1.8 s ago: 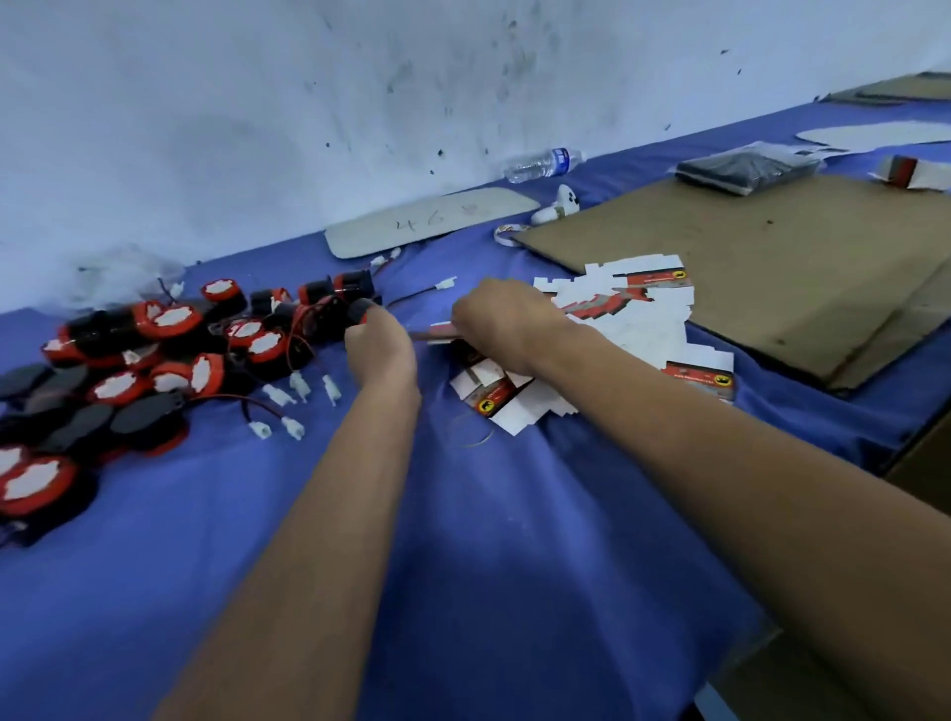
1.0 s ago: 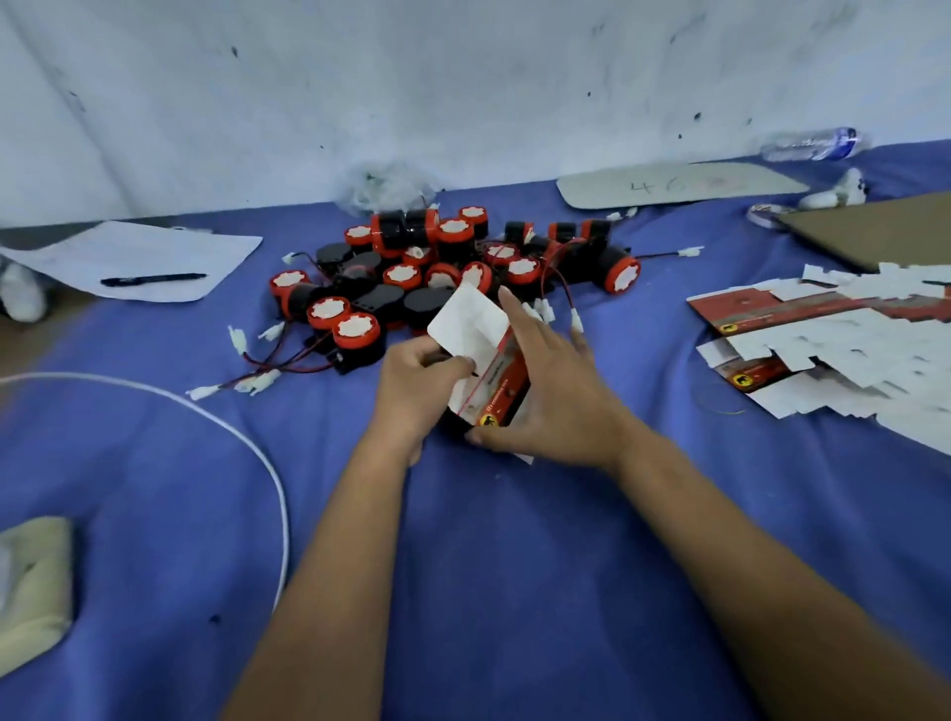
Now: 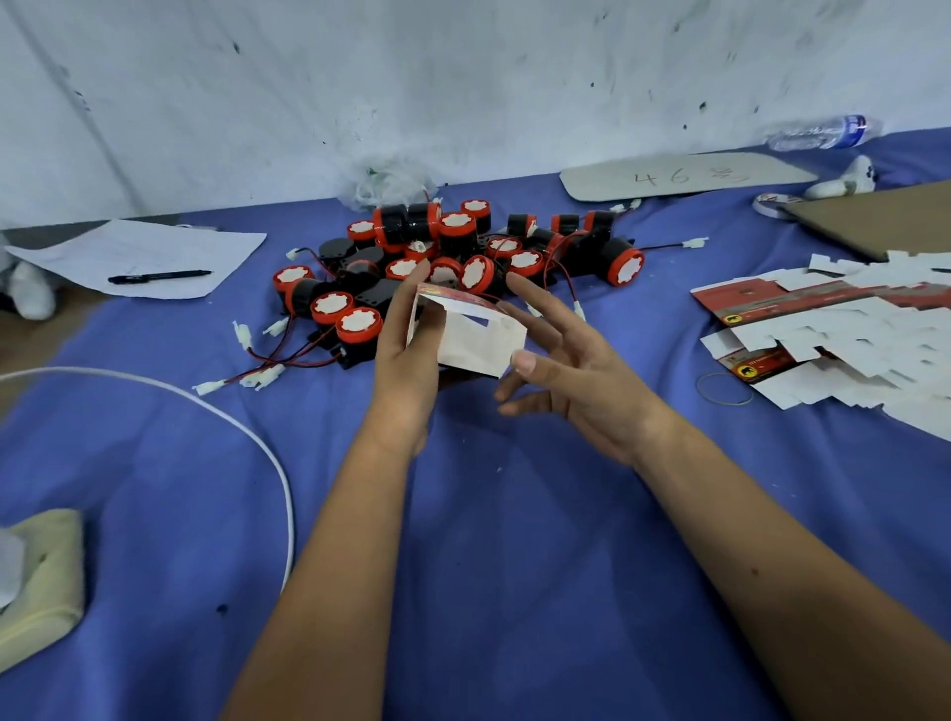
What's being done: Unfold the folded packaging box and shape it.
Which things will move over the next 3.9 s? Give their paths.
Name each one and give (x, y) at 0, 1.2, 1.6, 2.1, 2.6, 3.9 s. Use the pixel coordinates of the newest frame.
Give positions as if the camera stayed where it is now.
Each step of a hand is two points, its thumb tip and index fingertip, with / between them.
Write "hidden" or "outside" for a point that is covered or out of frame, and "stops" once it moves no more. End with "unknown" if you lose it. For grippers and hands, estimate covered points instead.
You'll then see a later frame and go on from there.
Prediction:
red and white packaging box: (473, 333) (523, 302) (520, 320) (527, 333) (539, 331) (559, 321)
left hand: (439, 304)/(437, 262) (495, 308)/(505, 252) (482, 312)/(488, 255) (498, 321)/(522, 274) (532, 310)/(542, 279) (572, 365)/(548, 261)
right hand: (509, 356)/(510, 283) (532, 344)/(551, 332) (527, 323)/(534, 353) (545, 313)/(546, 332) (569, 303)/(513, 332) (560, 314)/(532, 328)

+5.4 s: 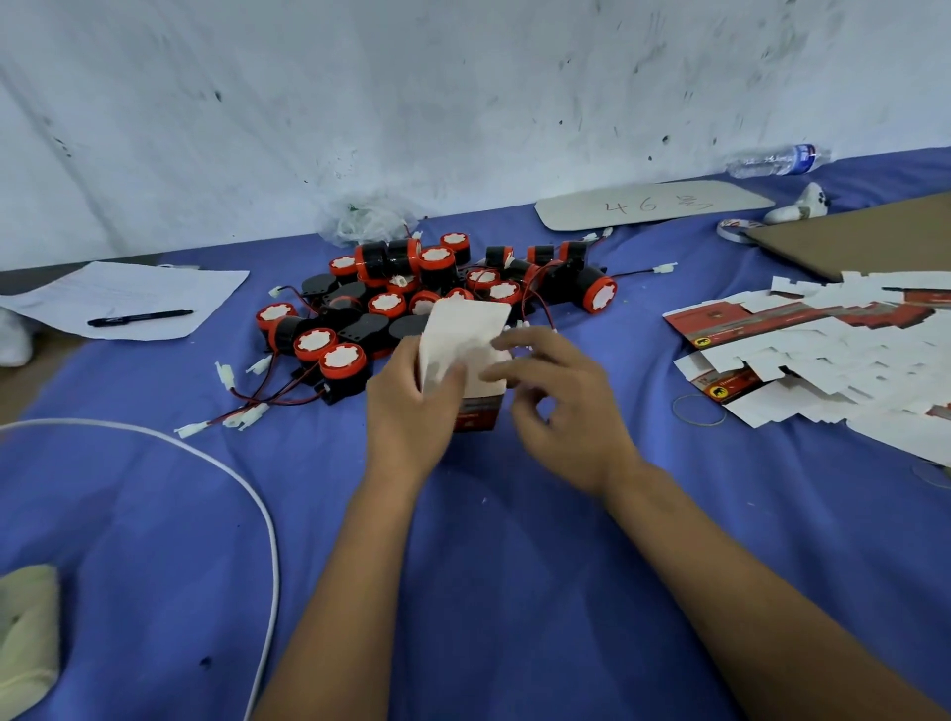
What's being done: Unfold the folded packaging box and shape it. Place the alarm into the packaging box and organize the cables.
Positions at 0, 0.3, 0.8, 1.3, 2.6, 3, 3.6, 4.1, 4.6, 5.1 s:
red and white packaging box: (467, 364) (426, 372) (418, 373) (416, 369) (492, 425) (489, 421) (486, 375) (469, 375) (492, 405) (497, 404)
red and black wired alarm: (459, 296) (459, 296) (460, 317) (526, 346) (448, 369) (466, 374) (482, 393) (488, 395) stops
left hand: (460, 361)/(452, 347) (394, 394)/(396, 379) (382, 392)/(389, 384) (383, 387)/(390, 383) (448, 386)/(468, 369) (465, 391)/(477, 377) (467, 366)/(469, 345) (452, 366)/(461, 375) (461, 379)/(472, 375) (456, 363)/(473, 376)
right hand: (522, 385)/(493, 378) (500, 335)/(507, 311) (464, 331)/(484, 313) (503, 383)/(565, 340) (454, 372)/(444, 347) (472, 395)/(488, 356) (522, 393)/(488, 368) (494, 372)/(487, 364) (471, 377)/(499, 344) (489, 355)/(493, 333)

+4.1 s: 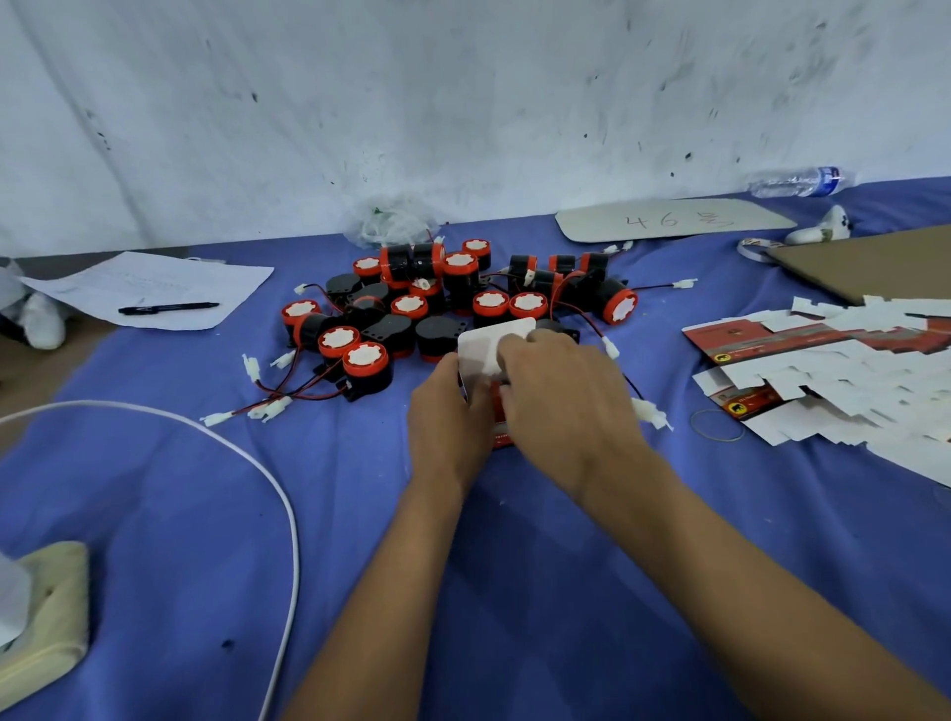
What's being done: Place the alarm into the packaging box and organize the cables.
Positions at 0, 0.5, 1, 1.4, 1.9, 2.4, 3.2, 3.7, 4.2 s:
red and white packaging box: (490, 379) (513, 410) (518, 410) (524, 417) (521, 413) (534, 400) (523, 372) (524, 371) (537, 399)
left hand: (474, 370)/(483, 379) (483, 383)/(494, 379) (479, 367)/(495, 381) (488, 384)/(502, 380) (503, 386)/(509, 391) (507, 383)/(512, 373) (505, 392)/(510, 380) (498, 391)/(502, 391) (520, 388)/(519, 375)
right hand: (517, 378)/(511, 369) (493, 382)/(523, 351) (512, 361)/(517, 340) (514, 371)/(519, 370) (533, 365)/(534, 365) (576, 322)/(570, 326) (517, 371)/(515, 358) (484, 372)/(515, 412) (504, 369)/(509, 380)

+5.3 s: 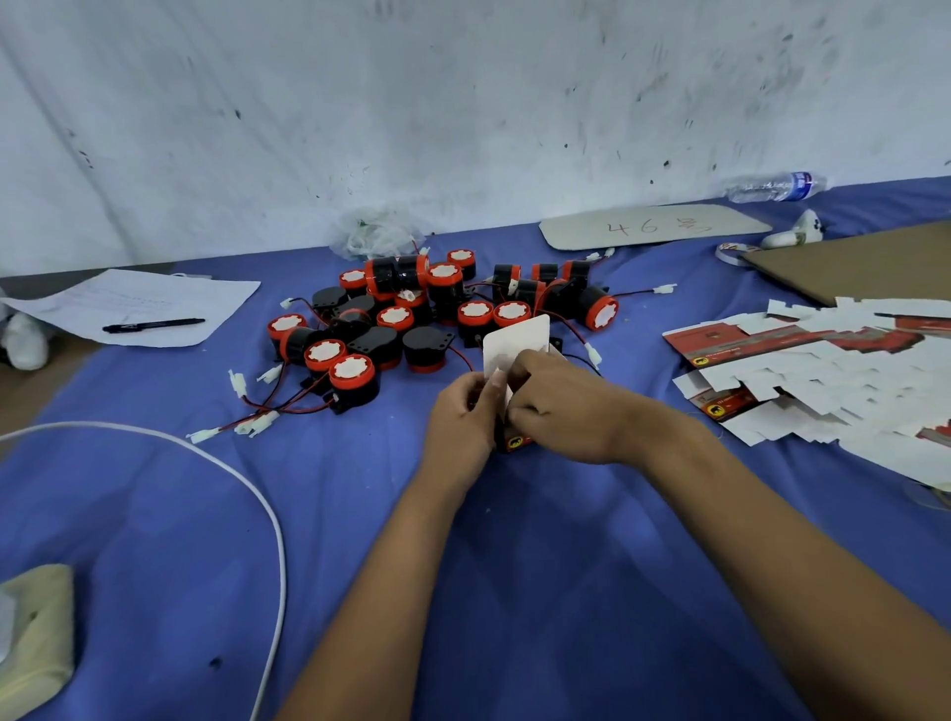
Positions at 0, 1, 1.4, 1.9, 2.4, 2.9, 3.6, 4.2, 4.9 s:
red and white packaging box: (514, 379) (511, 425) (511, 424) (512, 416) (506, 413) (500, 409) (511, 416) (516, 408) (513, 400)
left hand: (500, 370)/(504, 408) (467, 407)/(504, 400) (507, 435)/(506, 404) (511, 446)/(506, 390) (517, 438)/(502, 381) (507, 428)/(497, 377) (499, 420)/(495, 408) (493, 407)/(511, 388) (492, 412)/(511, 396)
right hand: (517, 406)/(543, 441) (522, 435)/(511, 397) (513, 436)/(512, 399) (509, 431)/(506, 391) (512, 421)/(494, 391) (521, 412)/(489, 391) (534, 408)/(525, 402) (537, 400)/(527, 402) (521, 422)/(522, 405)

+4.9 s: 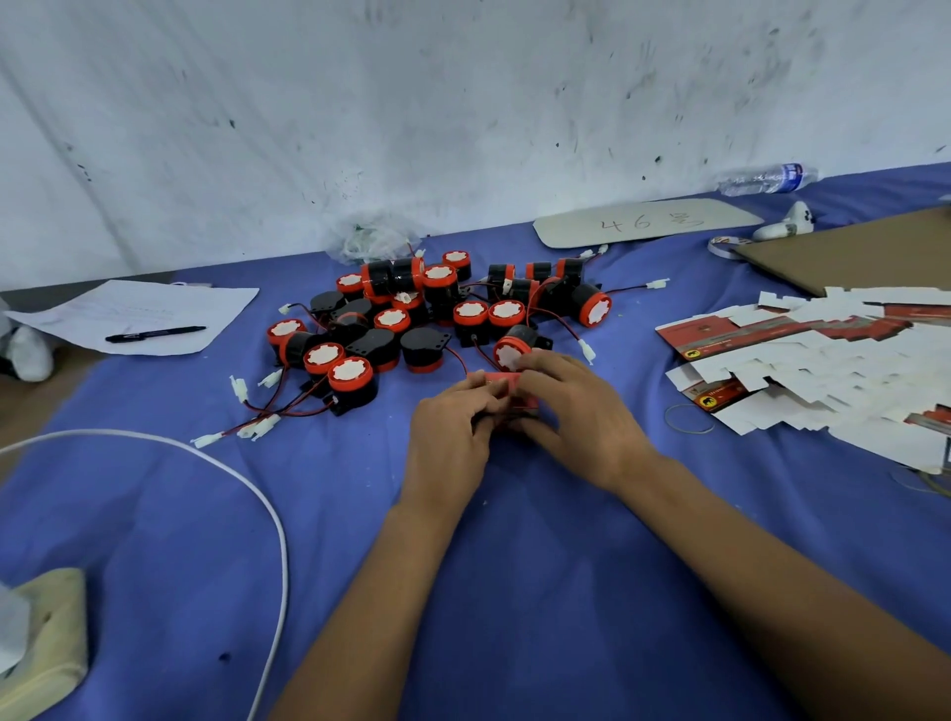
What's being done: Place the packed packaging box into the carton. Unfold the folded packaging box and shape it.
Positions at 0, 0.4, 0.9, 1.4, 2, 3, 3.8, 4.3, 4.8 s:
red and white packaging box: (508, 397) (615, 381) outside outside hidden hidden hidden hidden hidden
red and white packaging box: (713, 336) (713, 336) (713, 336) (713, 336) (718, 336) (589, 312) (521, 353) (489, 386) (471, 384)
left hand: (488, 409)/(506, 393) (594, 365)/(602, 347) outside outside (685, 335)/(663, 325) (554, 305)/(567, 302) (488, 410)/(452, 329) (510, 423)/(449, 308) (469, 377)/(462, 347)
right hand: (516, 418)/(517, 402) (627, 356)/(622, 349) outside outside (776, 355)/(790, 325) (663, 267)/(654, 302) (534, 350)/(513, 341) (512, 354)/(475, 376) (480, 403)/(478, 349)

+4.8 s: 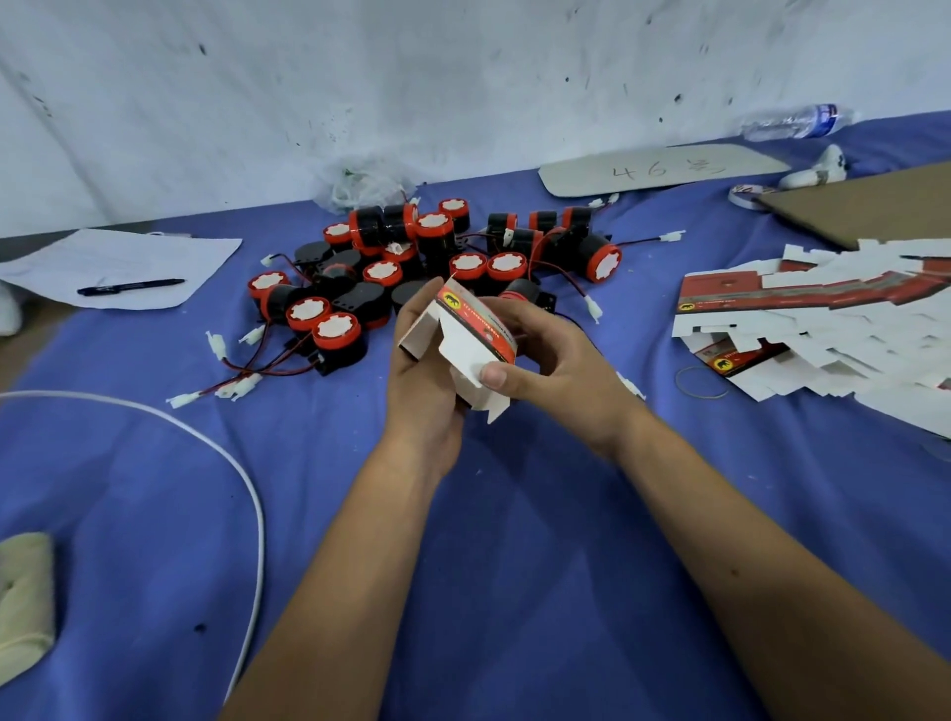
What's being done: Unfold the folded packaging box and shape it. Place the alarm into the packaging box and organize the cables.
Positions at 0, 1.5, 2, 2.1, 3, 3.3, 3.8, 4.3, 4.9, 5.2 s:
red and white packaging box: (467, 342) (460, 343) (478, 334) (491, 333) (511, 339) (504, 336) (471, 354) (453, 347) (461, 349) (472, 388)
red and black wired alarm: (525, 296) (525, 296) (525, 296) (525, 296) (525, 296) (525, 296) (525, 296) (506, 287) (475, 263) (392, 298)
left hand: (464, 333)/(456, 300) (469, 323)/(454, 305) (466, 329)/(465, 277) (476, 334)/(495, 274) (525, 383)/(499, 284) (529, 377)/(492, 279) (441, 371)/(439, 336) (430, 364)/(431, 338) (410, 318)/(442, 324) (437, 332)/(460, 308)
right hand: (473, 360)/(473, 302) (470, 349)/(466, 284) (464, 348)/(465, 322) (475, 339)/(480, 317) (511, 336)/(502, 309) (510, 330)/(503, 306) (575, 287)/(547, 312) (496, 309)/(543, 285) (486, 275)/(484, 284) (405, 322)/(408, 313)

